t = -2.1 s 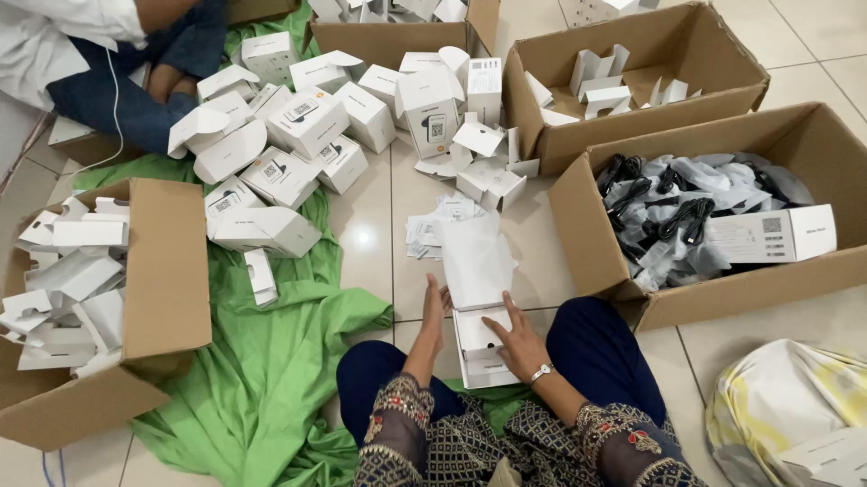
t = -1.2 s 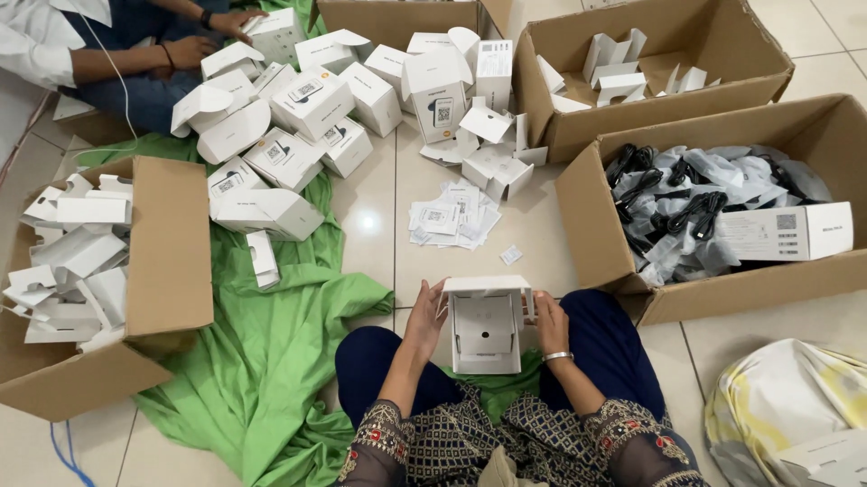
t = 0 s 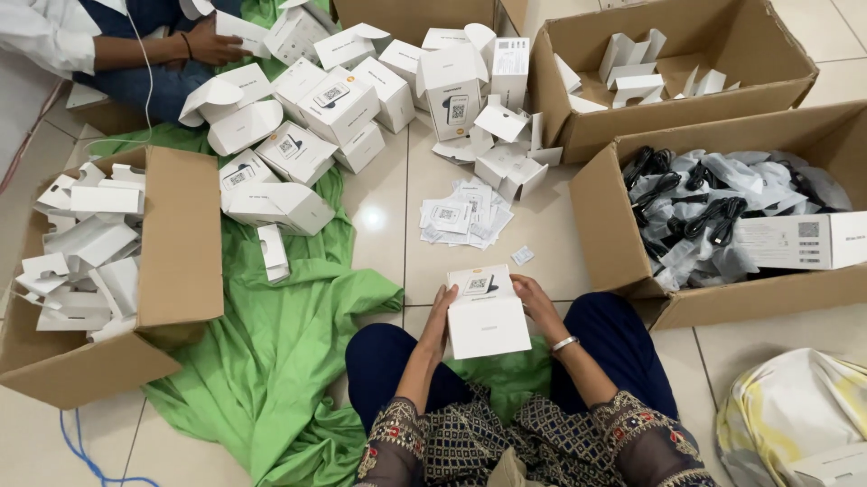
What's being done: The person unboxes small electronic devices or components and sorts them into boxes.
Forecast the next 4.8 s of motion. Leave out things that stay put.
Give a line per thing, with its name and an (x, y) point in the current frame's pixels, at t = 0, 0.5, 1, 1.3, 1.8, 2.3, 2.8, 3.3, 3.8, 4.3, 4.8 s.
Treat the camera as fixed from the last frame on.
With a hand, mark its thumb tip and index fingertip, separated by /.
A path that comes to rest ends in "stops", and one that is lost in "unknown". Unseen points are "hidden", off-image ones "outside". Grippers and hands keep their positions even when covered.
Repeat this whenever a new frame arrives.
white Jio product box: (486, 314) (487, 316) (359, 97) (290, 39) stops
white Jio product box: hidden hidden hidden hidden hidden hidden hidden hidden hidden (768, 366) (708, 278)
white Jio product box: hidden hidden hidden hidden outside outside outside outside (806, 376) (657, 234) (675, 193)
white Jio product box: hidden hidden hidden hidden hidden hidden hidden hidden outside (852, 257) (844, 159)
white Jio product box: hidden hidden hidden hidden hidden hidden hidden hidden hidden outside (779, 235)
white Jio product box: hidden hidden hidden hidden hidden hidden hidden hidden hidden outside (790, 323)
white Jio product box: hidden hidden hidden hidden hidden hidden hidden hidden hidden (807, 434) (747, 402)
white Jio product box: hidden hidden hidden hidden hidden hidden hidden hidden hidden outside (834, 429)
left hand: (455, 289)/(446, 289) (451, 297)/(458, 295) (439, 299)/(461, 301) (443, 304)/(464, 307) (552, 277)/(560, 280) (845, 458)/(834, 455) outside/(863, 471) outside/(828, 387) (722, 404)/(717, 398) (730, 306)/(725, 302) (687, 273)/(633, 260)
right hand: (521, 283)/(512, 279) (494, 328)/(518, 279) (393, 110)/(393, 120) (400, 246)/(403, 220) (725, 350)/(743, 339) outside outside outside outside outside (701, 347)/(770, 298)

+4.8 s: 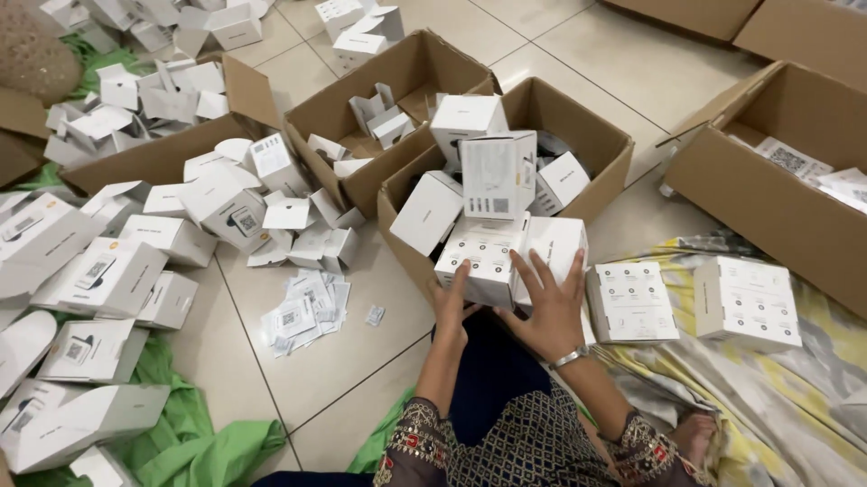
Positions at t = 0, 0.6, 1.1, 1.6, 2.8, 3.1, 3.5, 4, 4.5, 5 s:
white Jio product box: (480, 260) (354, 389) (349, 403) (342, 396) (362, 404) (361, 392) (358, 391) (358, 390) (367, 395) (381, 398)
white Jio product box: (553, 257) (510, 299) stops
left hand: (465, 264)/(440, 270) (300, 410)/(306, 372) (281, 426)/(289, 402) (273, 431)/(295, 399) (297, 374)/(294, 372) (275, 356)/(276, 354) (277, 389)/(265, 379) (321, 403)/(299, 385) (345, 400)/(317, 378) (346, 411)/(344, 397)
right hand: (499, 313)/(512, 255) (393, 374)/(389, 340) (400, 365)/(402, 353) (346, 384)/(336, 379) (385, 442)/(372, 415) (402, 434)/(371, 415) (362, 432)/(349, 407) (363, 390)/(334, 379) (369, 414)/(373, 405) (378, 394)/(369, 397)

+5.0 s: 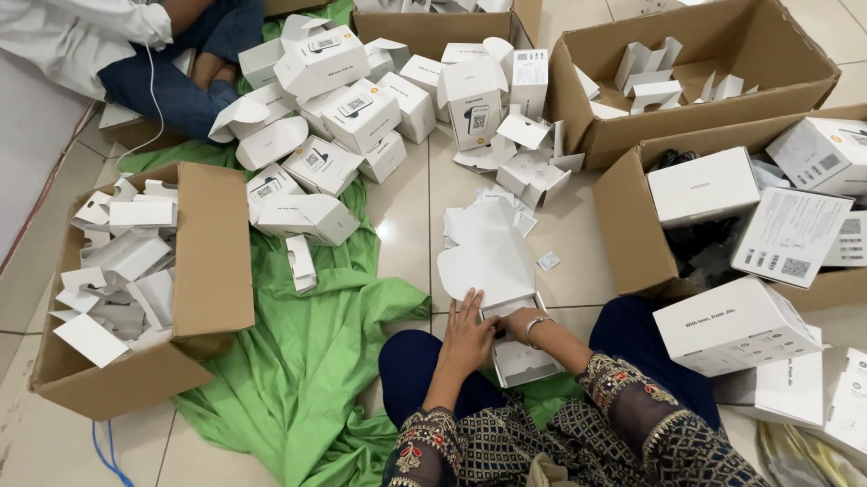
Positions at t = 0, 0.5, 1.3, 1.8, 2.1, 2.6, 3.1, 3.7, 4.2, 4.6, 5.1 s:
white Jio product box: (519, 338) (529, 342) (528, 341) (530, 344) (531, 345) (531, 347) (534, 346) (536, 346) (535, 343) (522, 334) (523, 335)
black coiled cable: (499, 330) (517, 327) (510, 331) (515, 338) (514, 334) (514, 337) (514, 337) (565, 277) hidden hidden hidden
left hand: (493, 331)/(495, 319) (496, 334)/(502, 316) (499, 330)/(507, 312) (502, 333)/(511, 315) (502, 333)/(510, 315) (504, 335)/(511, 317) (504, 335)/(512, 317) (504, 335)/(511, 317) (500, 329)/(503, 313) (499, 321)/(488, 307) (492, 312)/(482, 299)
right hand: (511, 332)/(498, 330) (523, 318)/(518, 318) (518, 326)/(514, 327) (526, 328)/(528, 328) (523, 333)/(527, 331) (523, 332)/(524, 330) (524, 326)/(521, 325) (571, 292)/(576, 278) (554, 345)/(564, 291) (531, 373)/(532, 312) (533, 357)/(541, 297)

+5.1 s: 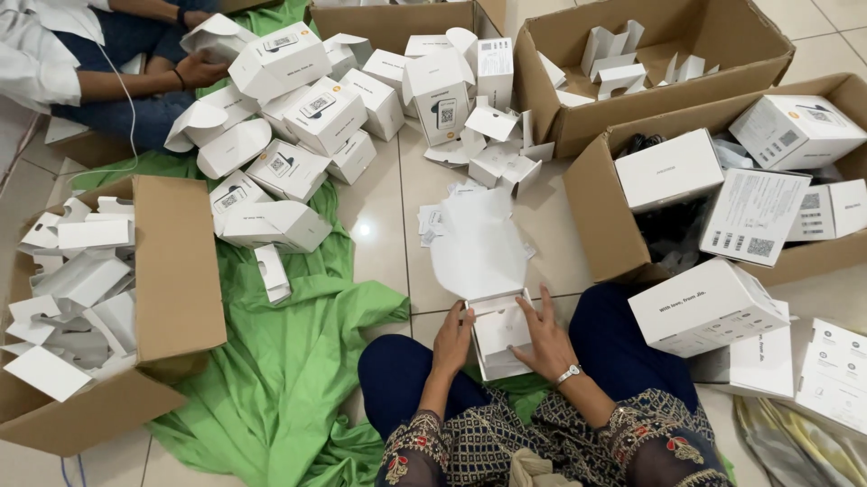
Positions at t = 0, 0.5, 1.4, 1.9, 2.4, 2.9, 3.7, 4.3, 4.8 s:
white Jio product box: (503, 333) (501, 330) (501, 323) (504, 321) (502, 324) (496, 339) (371, 217) (194, 201) (194, 201)
white Jio product box: (669, 170) (669, 170) (669, 170) (669, 170) (669, 170) (669, 170) (669, 170) (669, 170) (652, 162)
left hand: (471, 312)/(460, 299) (477, 321)/(458, 304) (431, 292)/(455, 280) (430, 292)/(450, 276) (456, 297)/(456, 285) (477, 327)/(460, 320) (431, 316)/(454, 308) (459, 300)/(480, 299) (522, 289)/(528, 280)
right hand: (514, 354)/(518, 294) (517, 337)/(507, 301) (550, 303)/(534, 300) (544, 307)/(535, 296) (547, 300)/(528, 302) (508, 328)/(514, 315) (386, 192)/(390, 202) (504, 252)/(507, 204) (642, 192)/(632, 129)

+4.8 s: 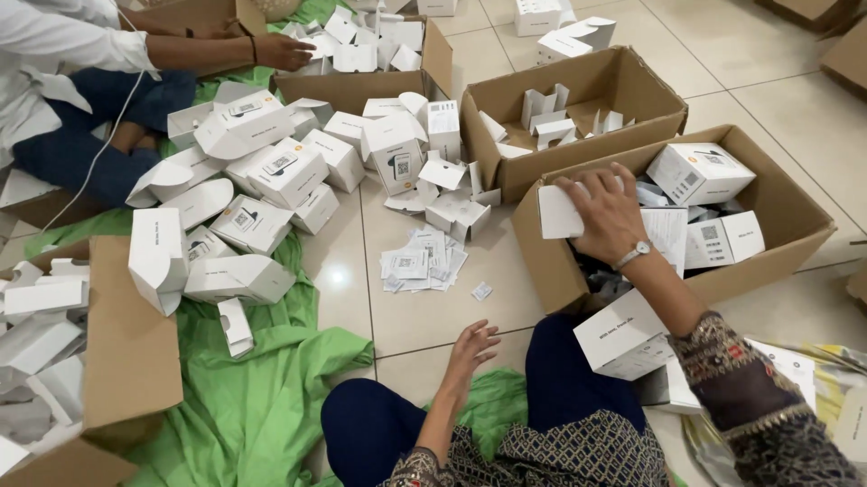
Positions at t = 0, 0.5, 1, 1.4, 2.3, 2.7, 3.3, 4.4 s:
white Jio product box: (580, 210) (451, 364) (466, 347) (459, 358) (454, 356) (463, 353) (462, 359) (446, 343)
left hand: (480, 331)/(487, 322) (421, 363)/(422, 349) (408, 367)/(424, 357) (433, 373)/(425, 356) (456, 378)/(421, 354) (459, 382)/(433, 350) (445, 382)/(429, 357) (423, 366)/(424, 358)
right hand: (575, 236)/(560, 183) (477, 359)/(483, 332) (492, 328)/(486, 320) (463, 353)/(441, 340) (458, 372)/(435, 360) (465, 357)/(455, 345) (472, 246)/(435, 229) (463, 375)/(453, 354)

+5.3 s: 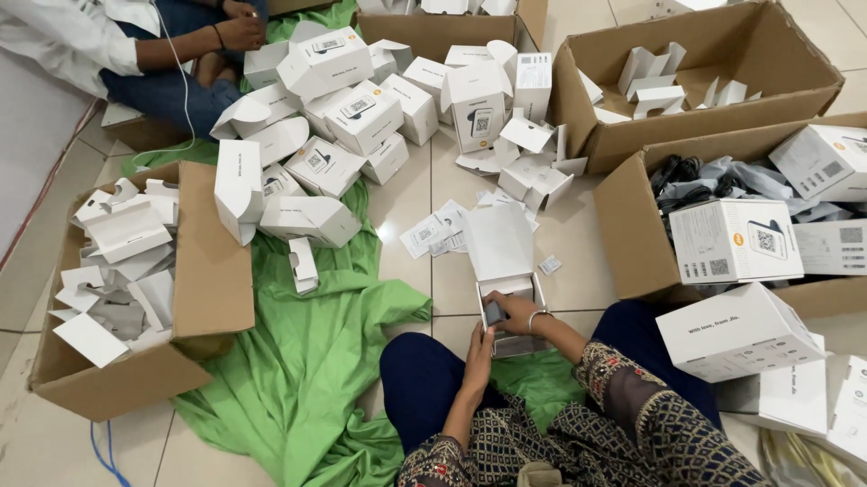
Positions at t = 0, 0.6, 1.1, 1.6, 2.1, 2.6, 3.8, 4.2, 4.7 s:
white Jio product box: (513, 311) (514, 313) (514, 312) (514, 312) (516, 312) (511, 312) (520, 311) (515, 313) (514, 330)
wrapped black power adapter with cable: (494, 313) (723, 151) hidden hidden hidden hidden hidden hidden hidden
left hand: (488, 329)/(484, 317) (486, 331)/(483, 324) (487, 330)/(483, 323) (492, 332)/(485, 324) (504, 346)/(488, 324) (489, 326)/(480, 316) (465, 278)/(464, 270) (466, 278)/(465, 269) (482, 314)/(465, 302)
right hand: (494, 330)/(487, 301) (709, 163)/(749, 137) (527, 333)/(522, 312) (525, 339)/(532, 283) (520, 336)/(521, 277) (519, 322)/(511, 287) (557, 319)/(554, 307) (559, 316)/(550, 306) (561, 306)/(549, 307)

